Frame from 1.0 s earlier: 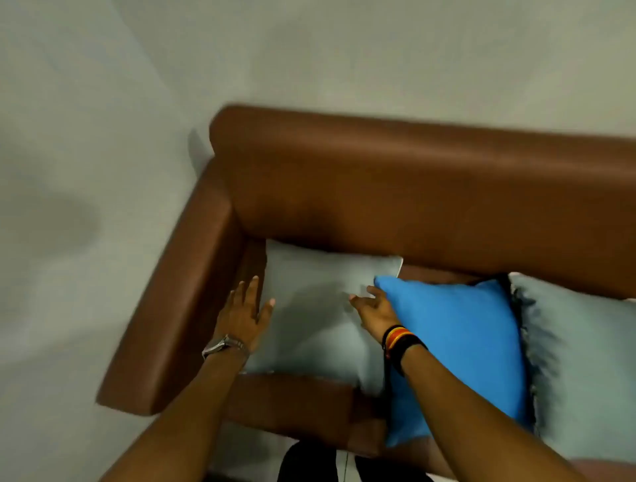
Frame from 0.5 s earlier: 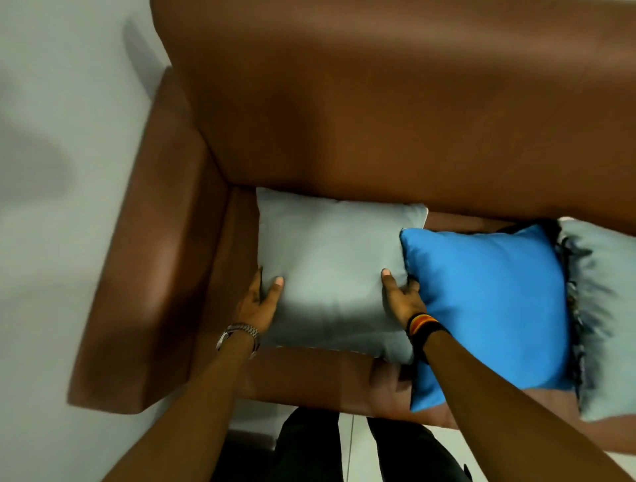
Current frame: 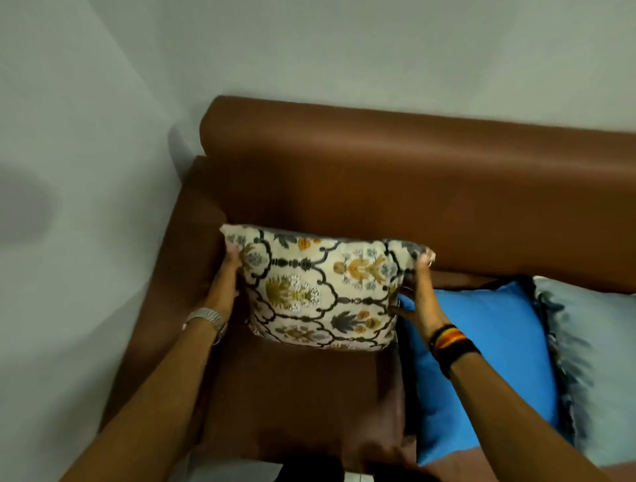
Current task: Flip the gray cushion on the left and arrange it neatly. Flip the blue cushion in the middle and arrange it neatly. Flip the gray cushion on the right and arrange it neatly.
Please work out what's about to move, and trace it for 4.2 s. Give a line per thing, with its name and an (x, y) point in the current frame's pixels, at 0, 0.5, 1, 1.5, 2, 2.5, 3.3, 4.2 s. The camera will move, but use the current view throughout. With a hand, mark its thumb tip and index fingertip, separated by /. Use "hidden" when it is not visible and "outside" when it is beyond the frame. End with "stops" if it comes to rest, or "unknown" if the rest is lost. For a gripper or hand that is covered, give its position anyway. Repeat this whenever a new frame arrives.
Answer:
gray cushion with cream floral face: (320, 288) (325, 267) (303, 267) stops
blue cushion with navy patterned face: (487, 363) (487, 363) (482, 359) (554, 358) (510, 282) (498, 285) stops
gray cushion with cream floral face: (598, 368) (598, 368) (598, 368) (598, 368) (598, 368) (598, 368) outside outside
left hand: (231, 242)/(247, 246) (300, 263)/(259, 247) (473, 376)/(442, 354) (444, 326)/(452, 342) (507, 279)/(429, 255) (531, 330)/(466, 330) outside outside
right hand: (419, 253)/(398, 257) (372, 270)/(382, 252) (549, 383)/(553, 376) outside/(618, 329) (554, 273)/(561, 269) (623, 318)/(634, 301) outside outside

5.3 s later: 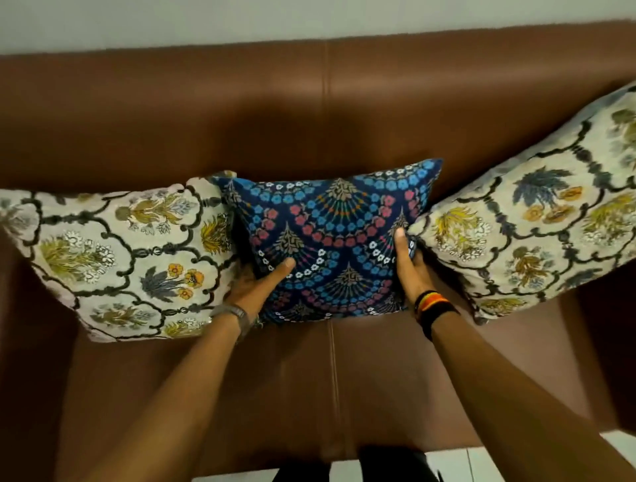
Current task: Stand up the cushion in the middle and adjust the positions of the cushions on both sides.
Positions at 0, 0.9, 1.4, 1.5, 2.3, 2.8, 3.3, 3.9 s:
gray cushion with cream floral face: (131, 260) (131, 260) (131, 260) (155, 257) (121, 218) (130, 239) stops
blue cushion with navy patterned face: (333, 248) (345, 200) (342, 208) (342, 208) (342, 208) (342, 208) (336, 205) (338, 214)
left hand: (293, 255)/(270, 257) (287, 251)/(299, 255) (94, 320)/(64, 342) (82, 295)/(42, 303) (49, 276)/(108, 270) (181, 316)/(198, 318) (290, 248)/(296, 253) (418, 283)/(396, 296)
right hand: (394, 231)/(414, 245) (405, 201)/(419, 169) (223, 300)/(254, 275) (202, 278)/(236, 266) (97, 219)/(146, 191) (269, 232)/(290, 206) (404, 191)/(419, 183) (602, 184)/(620, 171)

